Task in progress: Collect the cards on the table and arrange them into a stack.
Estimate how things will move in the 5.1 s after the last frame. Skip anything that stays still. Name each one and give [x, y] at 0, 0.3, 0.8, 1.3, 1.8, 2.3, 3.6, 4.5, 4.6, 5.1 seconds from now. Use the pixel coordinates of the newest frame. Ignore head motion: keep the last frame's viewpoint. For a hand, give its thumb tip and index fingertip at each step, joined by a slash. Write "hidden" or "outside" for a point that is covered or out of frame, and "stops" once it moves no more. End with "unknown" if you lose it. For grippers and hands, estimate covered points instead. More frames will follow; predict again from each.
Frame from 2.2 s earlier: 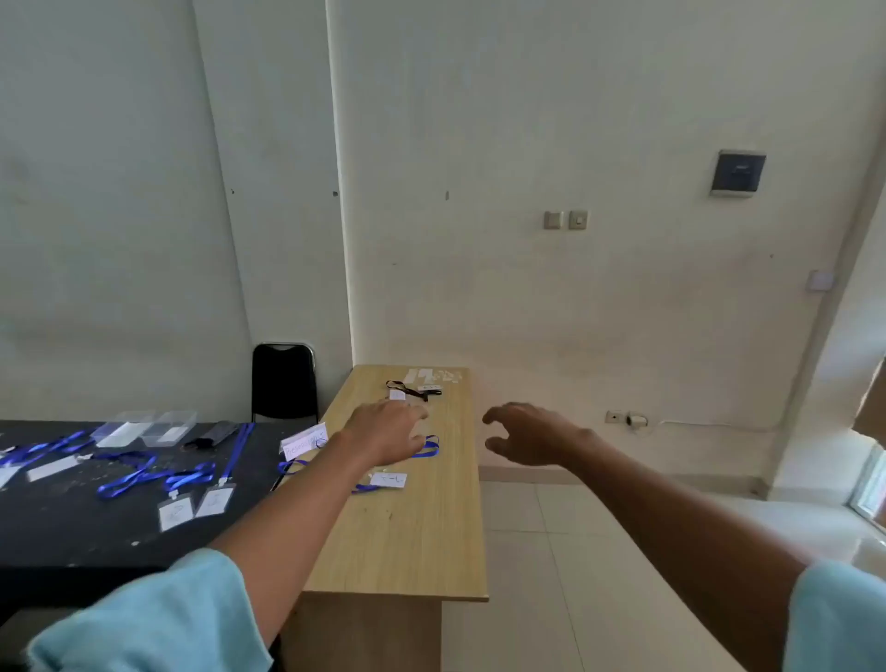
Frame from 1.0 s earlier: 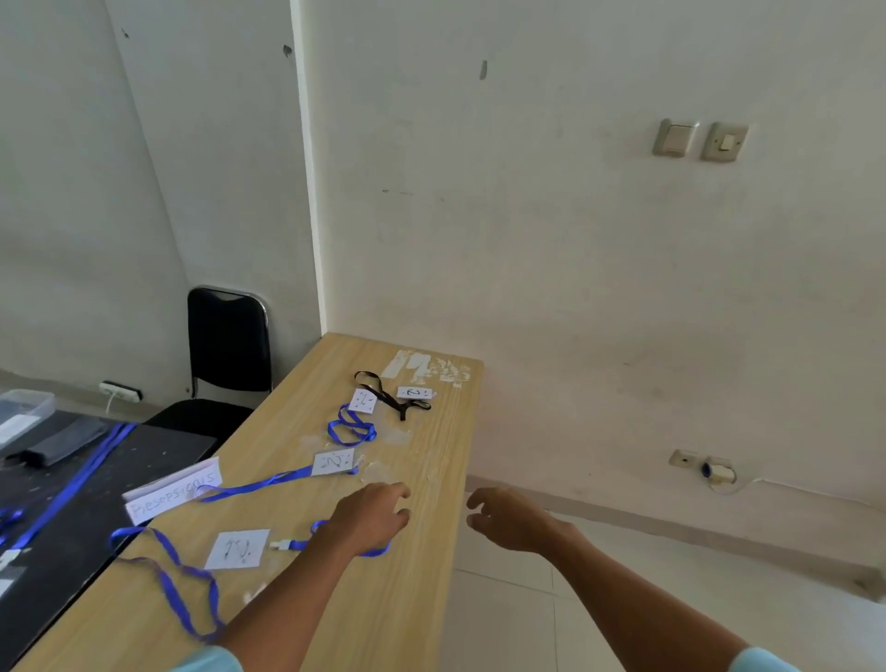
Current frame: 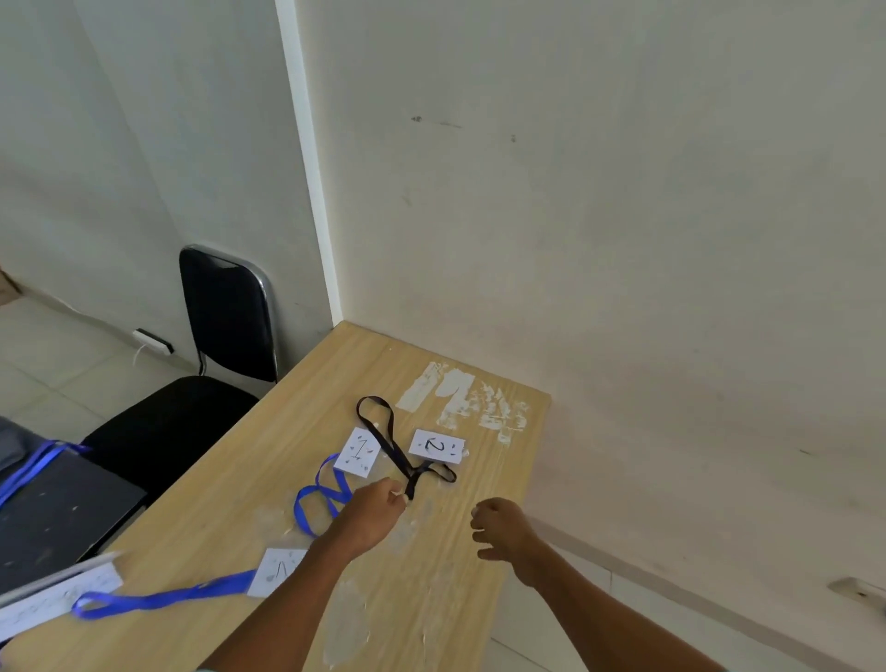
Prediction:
number 2 card with black lanyard: [436, 446] [436, 446] [433, 453] [414, 511] [341, 600] [335, 577] [330, 565] hidden hidden hidden
number 1 card with blue lanyard: [359, 452] [359, 452] [359, 452] [359, 452] [359, 452] [358, 450] [359, 455] [361, 514] [363, 519] [367, 545]
left hand: [403, 493]/[401, 488] [409, 429]/[411, 434] [432, 409]/[422, 433] [394, 492]/[415, 496] [312, 571]/[332, 571] [315, 547]/[325, 548] [310, 539]/[326, 543] [328, 514]/[359, 507] [328, 519]/[358, 512] [320, 524]/[345, 539]
right hand: [476, 514]/[471, 520] [471, 475]/[461, 477] [471, 450]/[460, 452] [436, 462]/[426, 481] [402, 490]/[392, 494] [326, 466]/[387, 434] [339, 470]/[377, 435] [331, 531]/[381, 494] [330, 540]/[381, 500] [382, 521]/[362, 529]

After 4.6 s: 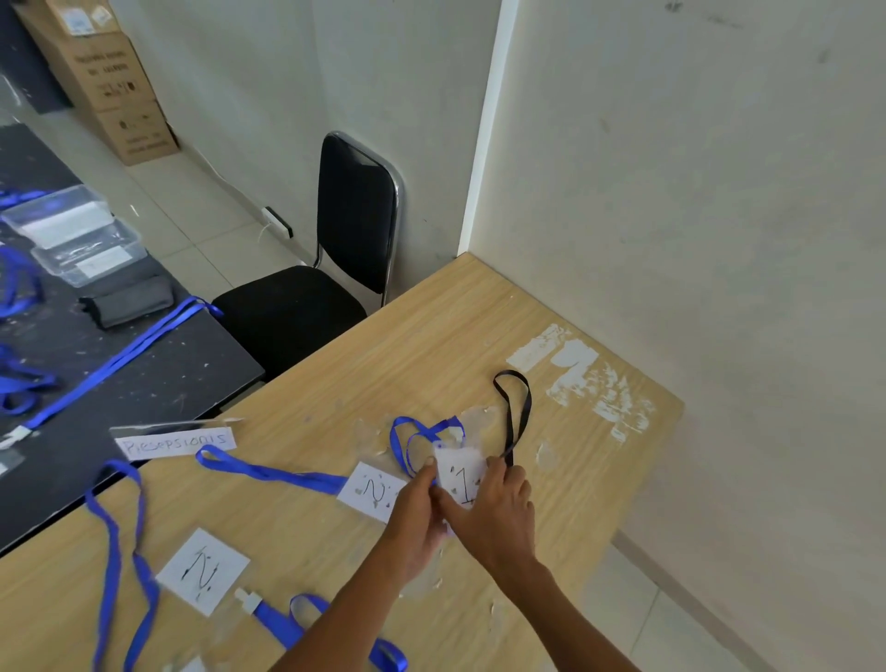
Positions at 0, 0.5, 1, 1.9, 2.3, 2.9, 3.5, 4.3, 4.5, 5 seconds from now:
number 1 card with blue lanyard: [461, 474] [461, 502] [487, 485] hidden hidden hidden hidden hidden hidden hidden
number 2 card with blue lanyard: [372, 492] [372, 492] [375, 491] [398, 560] [396, 637] [402, 619] [371, 658] outside outside outside
number 2 card with blue lanyard: [202, 571] [202, 571] [202, 571] [202, 571] [202, 571] [202, 571] [202, 571] [202, 571] [202, 571] [223, 576]
left hand: [434, 466]/[464, 470] [427, 470]/[447, 494] [355, 501]/[353, 507] [410, 531]/[423, 544] [422, 603]/[424, 548] [356, 590]/[380, 596] [336, 612]/[358, 575] outside outside [197, 599]/[233, 544]
right hand: [433, 490]/[488, 465] [488, 490]/[464, 488] [511, 474]/[491, 471] [442, 533]/[416, 535] [427, 604]/[392, 595] [439, 616]/[412, 602] [414, 649]/[384, 639] outside outside outside/[381, 658]

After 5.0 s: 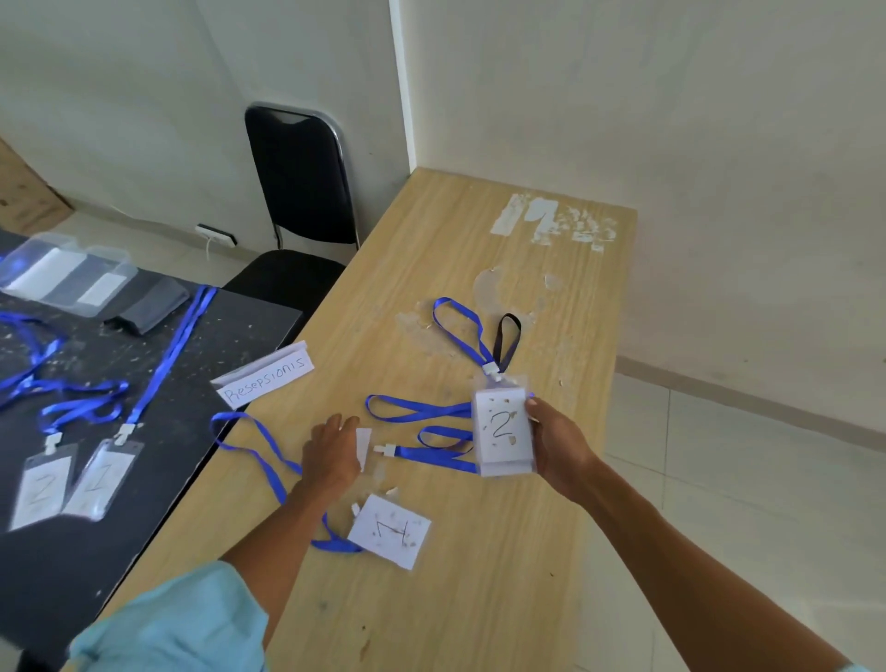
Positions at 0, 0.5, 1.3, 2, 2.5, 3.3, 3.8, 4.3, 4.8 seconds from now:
number 2 card with blue lanyard: [503, 427] [448, 441] hidden hidden hidden hidden hidden hidden hidden
number 2 card with blue lanyard: [356, 448] [352, 452] [434, 405] [469, 447] [454, 470] hidden hidden hidden hidden
number 1 card with blue lanyard: [389, 531] [389, 531] [389, 531] [391, 534] [389, 504] [399, 465] [374, 475] [297, 481] [207, 471]
left hand: [351, 454]/[355, 414] [342, 479]/[354, 427] [454, 406]/[402, 389] [368, 533]/[365, 546] [340, 515]/[345, 504] [345, 458]/[355, 436] [314, 479]/[325, 452] [222, 491]/[235, 465] [86, 470]/[107, 457]
right hand: [529, 406]/[506, 404] [476, 422]/[455, 420] [451, 412]/[423, 410] [491, 436]/[473, 432] [475, 455]/[456, 453] [422, 464]/[402, 456] [392, 474]/[365, 466] [307, 475]/[277, 474] [201, 461]/[188, 461]

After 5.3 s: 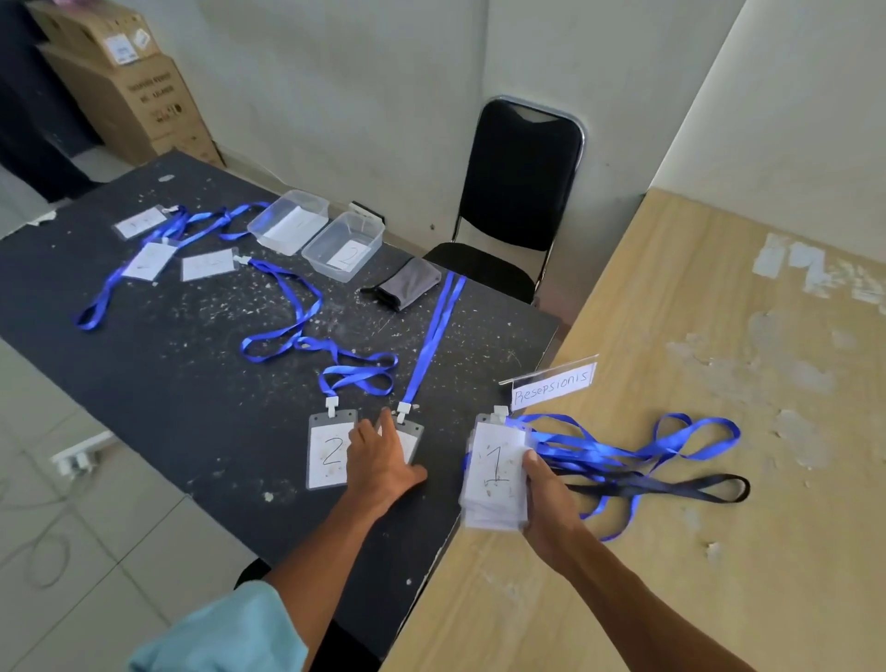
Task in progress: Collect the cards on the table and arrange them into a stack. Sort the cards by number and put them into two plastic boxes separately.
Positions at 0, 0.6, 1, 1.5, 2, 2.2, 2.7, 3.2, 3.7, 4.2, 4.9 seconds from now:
number 1 card with blue lanyard: [399, 443] [455, 463] [512, 467] [507, 484] [472, 470] [447, 432] [447, 459] stops
left hand: [424, 470]/[383, 411] [484, 466]/[441, 409] [541, 491]/[487, 422] [441, 390]/[508, 436] [423, 310]/[422, 296] [427, 273]/[431, 256] [401, 419]/[406, 436] [401, 456]/[407, 450] [381, 612]/[389, 595] [242, 650]/[268, 628] [137, 661]/[168, 656]
right hand: [529, 454]/[502, 451] [536, 459]/[510, 456] [528, 464]/[505, 459] [528, 457]/[502, 450] [486, 436]/[465, 430] [466, 406]/[450, 395] [463, 436]/[472, 439] [480, 469]/[478, 459] [485, 601]/[468, 582] [363, 633]/[353, 610] [308, 666]/[306, 635]

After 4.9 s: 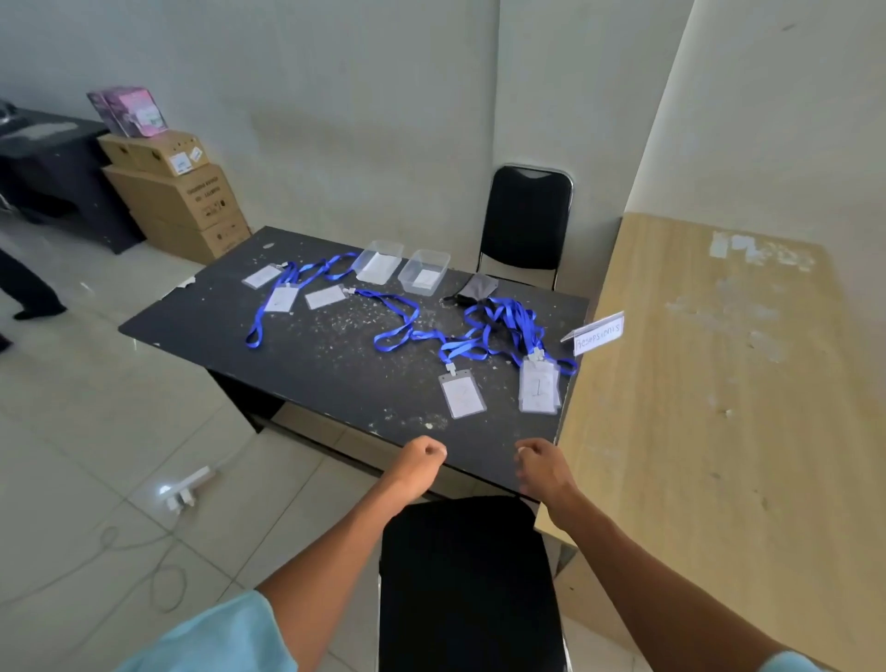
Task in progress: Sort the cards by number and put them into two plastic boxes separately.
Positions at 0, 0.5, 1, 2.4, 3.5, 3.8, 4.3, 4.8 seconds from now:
number 2 card with blue lanyard: [462, 395] [462, 395] [454, 391] [346, 298] [353, 324] [355, 320] hidden hidden
left hand: [440, 449]/[450, 452] [411, 402]/[417, 405] [402, 380]/[405, 383] [331, 294]/[327, 273] [330, 282]/[332, 293] [333, 278]/[338, 283] [301, 270]/[301, 275] [295, 296]/[281, 270]
right hand: [524, 453]/[512, 448] [469, 404]/[473, 404] [439, 383]/[473, 387] [366, 287]/[354, 292] [369, 297]/[365, 303] [372, 294]/[364, 299] [351, 281]/[341, 288] [336, 280]/[326, 286]

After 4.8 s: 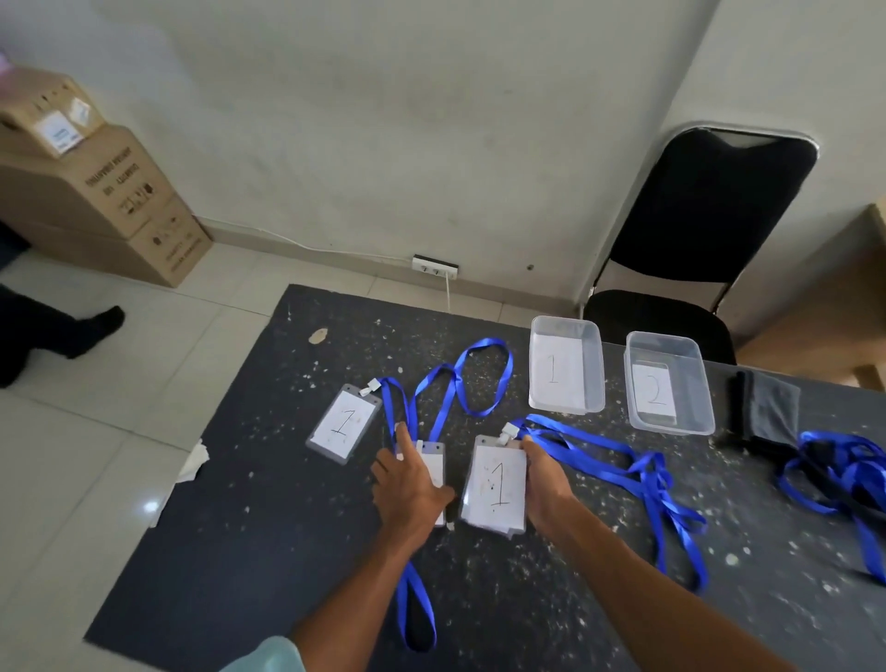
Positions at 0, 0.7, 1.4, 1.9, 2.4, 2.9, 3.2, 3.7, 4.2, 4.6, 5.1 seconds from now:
number 2 card with blue lanyard: [431, 478] [434, 462] [474, 473] [486, 474] hidden hidden hidden hidden hidden hidden hidden
number 1 card with blue lanyard: [343, 424] [343, 424] [343, 424] [363, 418] [525, 462] [750, 563] outside outside outside outside outside
left hand: [449, 488]/[397, 426] [463, 468]/[417, 423] [408, 423]/[393, 400] [384, 444]/[342, 387] [560, 470]/[500, 409] [758, 530]/[704, 503] [826, 497]/[875, 550] outside outside outside outside
right hand: [524, 442]/[503, 454] [531, 441]/[512, 455] [498, 437]/[486, 440] [508, 436]/[497, 440] [553, 444]/[531, 443] [770, 534]/[746, 517] outside outside outside outside outside

